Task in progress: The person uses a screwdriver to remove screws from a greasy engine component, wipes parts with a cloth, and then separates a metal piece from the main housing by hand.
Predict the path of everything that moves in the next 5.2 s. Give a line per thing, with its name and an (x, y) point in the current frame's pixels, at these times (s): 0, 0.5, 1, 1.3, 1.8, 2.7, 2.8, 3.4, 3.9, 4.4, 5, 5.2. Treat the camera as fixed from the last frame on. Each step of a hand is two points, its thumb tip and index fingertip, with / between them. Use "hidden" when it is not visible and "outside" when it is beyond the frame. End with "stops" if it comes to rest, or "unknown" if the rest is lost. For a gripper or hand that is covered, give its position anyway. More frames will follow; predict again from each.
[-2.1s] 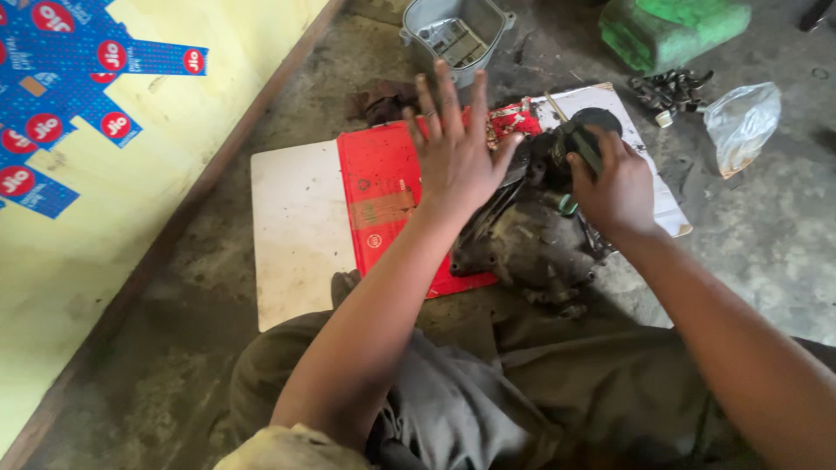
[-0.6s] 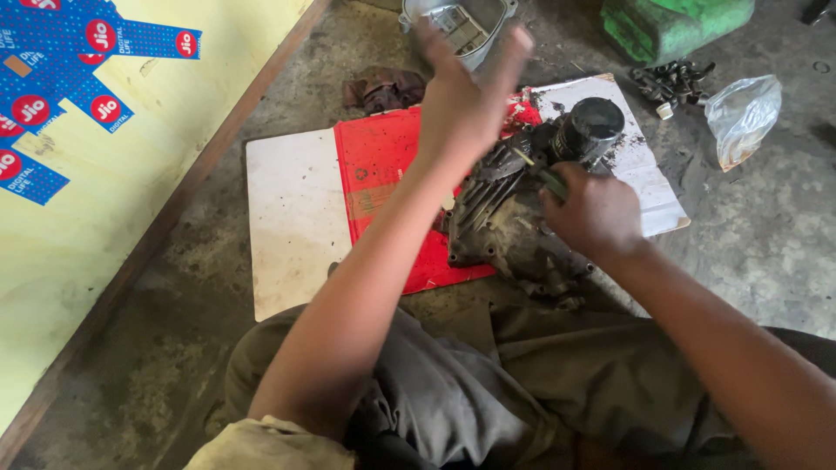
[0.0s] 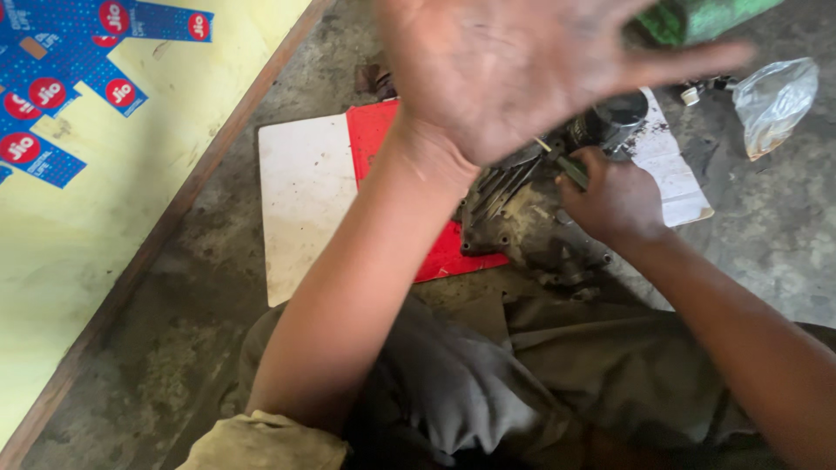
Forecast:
green-handled screwdriver: (564, 163) (562, 173) (560, 181) (563, 183) (570, 188) (570, 188) (570, 188) (601, 165) (568, 159) (545, 143) (556, 190) (573, 174)
left hand: outside (619, 9)/(730, 18) (527, 14)/(563, 28) outside outside (500, 7)/(470, 42) (521, 161)/(492, 117) (487, 242)/(467, 213) (477, 243)/(469, 230) (490, 245)/(480, 226) (477, 243)/(479, 236) (464, 237)/(468, 228)
right hand: (561, 182)/(578, 159) (566, 190)/(591, 174) (561, 213)/(590, 195) (507, 198)/(545, 154) (481, 259)/(501, 208) (583, 253)/(586, 216) (608, 177)/(626, 148) (599, 188)/(620, 165) (567, 183)/(581, 158) (550, 163)/(562, 143) (560, 203)/(562, 185) (571, 196)/(575, 170)

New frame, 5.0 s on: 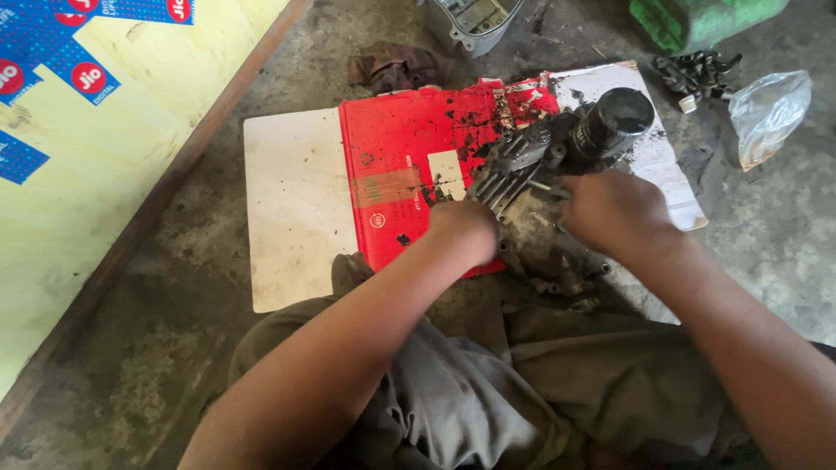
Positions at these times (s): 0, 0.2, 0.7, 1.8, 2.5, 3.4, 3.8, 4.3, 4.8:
greasy engine cover with oil filter: (551, 206) (553, 215) (551, 210) (559, 210) (539, 196) (542, 155) (550, 157) (556, 158) (543, 181)
green-handled screwdriver: (559, 192) (577, 176) (587, 162) (674, 174) (664, 172) stops
left hand: (477, 244)/(478, 237) (463, 238)/(467, 228) (463, 233)/(464, 228) (506, 244)/(455, 203) (441, 182)/(439, 200) (428, 178)/(411, 167) (459, 169)/(429, 156) (459, 160)/(435, 163) (489, 219)/(442, 208)
right hand: (562, 204)/(563, 185) (573, 197)/(576, 171) (584, 176)/(591, 160) (650, 202)/(676, 192) (604, 171)/(610, 207) (586, 175)/(594, 187) (579, 185)/(581, 192) (537, 223)/(596, 187) (587, 229)/(594, 157)

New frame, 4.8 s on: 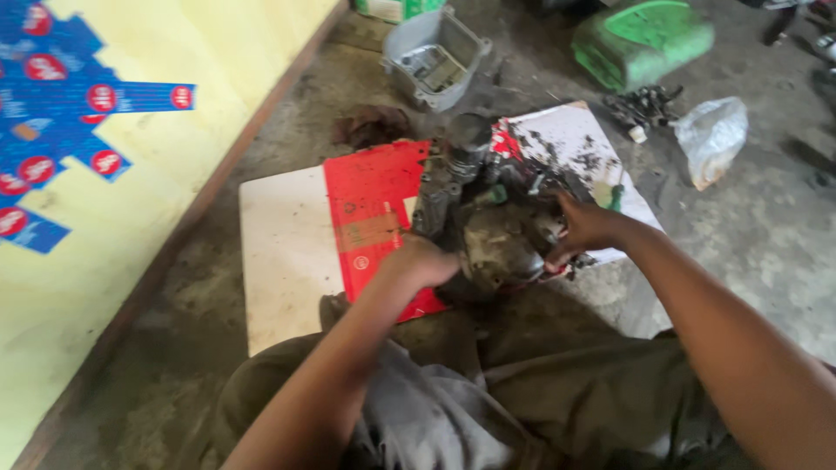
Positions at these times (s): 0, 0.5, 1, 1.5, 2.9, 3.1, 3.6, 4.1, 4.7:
greasy engine cover with oil filter: (490, 219) (500, 199) (433, 224) (390, 275) stops
dirty reddish-brown rag: (372, 127) (372, 127) (372, 127) (371, 123) (482, 204) (478, 200) (443, 192) (449, 180) (456, 169)
flat metal scraper blade: (575, 187) (582, 167) (589, 147) (586, 144) (456, 123) (414, 154) (451, 179) (376, 135) (372, 135)
left hand: (459, 255)/(419, 249) (419, 221)/(382, 230) (413, 233)/(381, 218) (383, 147)/(365, 140) (444, 199)/(442, 170) (440, 193)/(437, 175) (389, 164)/(416, 168) (404, 182)/(412, 181) (416, 195)/(407, 159)
right hand: (549, 257)/(549, 194) (584, 209)/(597, 192) (610, 150)/(611, 145) (612, 152)/(611, 147) (476, 163)/(466, 162) (472, 182)/(454, 167) (469, 189)/(467, 176) (465, 166)/(471, 145) (469, 168)/(468, 136)

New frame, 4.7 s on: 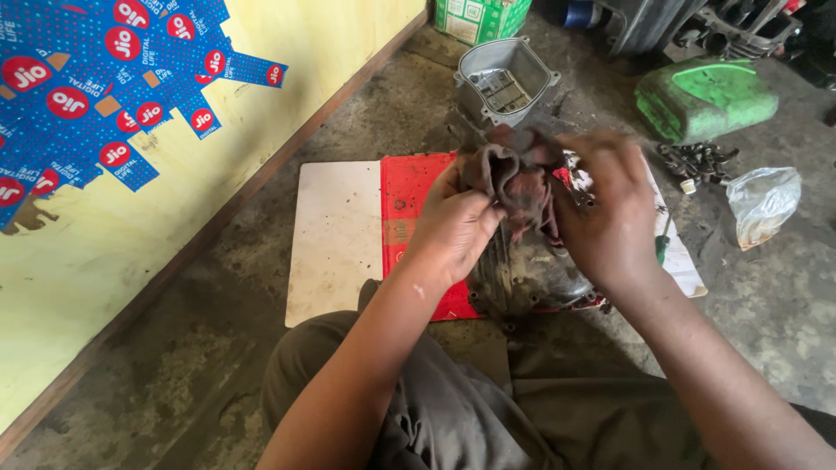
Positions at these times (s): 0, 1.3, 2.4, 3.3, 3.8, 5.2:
dirty reddish-brown rag: (516, 183) (513, 192) (504, 192) (438, 174) (449, 210) (389, 196)
flat metal scraper blade: (468, 133) (479, 152) hidden (505, 244) (513, 242) (513, 236)
left hand: (493, 198)/(494, 162) (516, 181)/(501, 162) (498, 169)/(488, 158) (418, 151)/(422, 150) (439, 191)/(422, 190) (440, 250)/(436, 251)
right hand: (561, 181)/(571, 151) (538, 215)/(529, 203) (524, 234)/(520, 234) (510, 263)/(517, 268) (541, 248)/(538, 238) (539, 240)/(537, 230)

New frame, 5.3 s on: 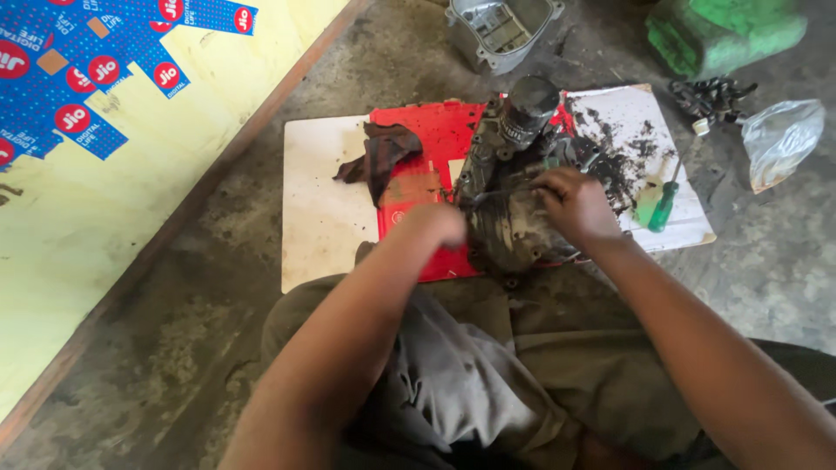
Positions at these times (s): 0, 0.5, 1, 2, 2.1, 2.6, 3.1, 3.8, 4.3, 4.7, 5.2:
greasy engine cover with oil filter: (525, 193) (525, 193) (525, 193) (525, 193) (525, 193) (525, 193) (525, 193) (525, 193) (519, 175) (537, 181) (525, 176)
flat metal scraper blade: (507, 191) (496, 195) (508, 179) (499, 188) (498, 182) (501, 185) (501, 192) (495, 180) (511, 162) (505, 183) (499, 183)
left hand: (453, 236)/(451, 238) (495, 289)/(497, 290) (506, 290)/(506, 290) (485, 273)/(476, 274) (486, 270)/(478, 271) (478, 251)/(471, 253) (481, 257)/(475, 257) (484, 263)/(480, 261) (487, 266)/(485, 263) (482, 268)/(479, 264) (484, 272)/(482, 267)
right hand: (539, 194)/(537, 183) (532, 196)/(531, 185) (536, 186)/(527, 173) (494, 214)/(505, 198) (494, 214)/(505, 200) (497, 203)/(509, 197) (511, 199)/(514, 187) (507, 181)/(513, 171) (531, 165)/(536, 159) (528, 186)/(529, 177) (523, 182)/(527, 172)

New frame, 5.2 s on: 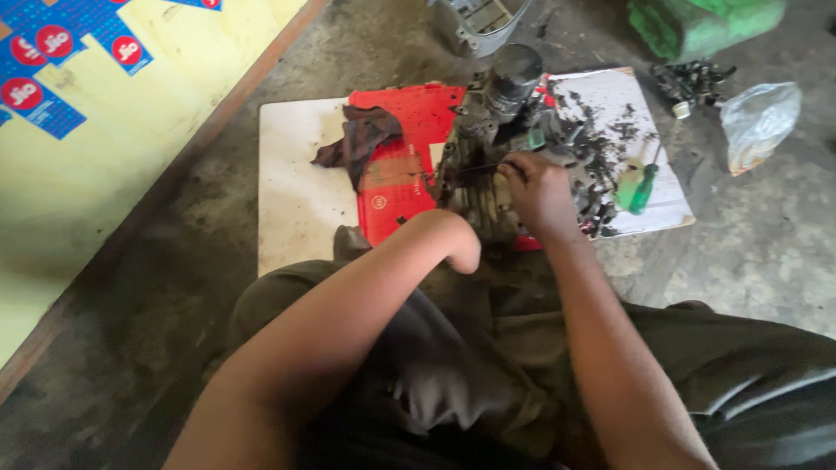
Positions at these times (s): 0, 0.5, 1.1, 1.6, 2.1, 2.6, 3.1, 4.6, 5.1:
flat metal scraper blade: (479, 170) (453, 173) (455, 179) (453, 173) (462, 161) (481, 148) (530, 144) (513, 136) (523, 130)
left hand: (464, 261)/(463, 256) (496, 329)/(496, 314) (509, 333)/(505, 306) (518, 353)/(506, 329) unknown
right hand: (503, 169)/(508, 159) (462, 167)/(467, 156) (468, 172)/(470, 164) (467, 166)/(472, 156) (481, 155)/(484, 144) (496, 146)/(502, 141) (530, 144)/(529, 145) (530, 138)/(531, 131) (542, 139)/(533, 128)

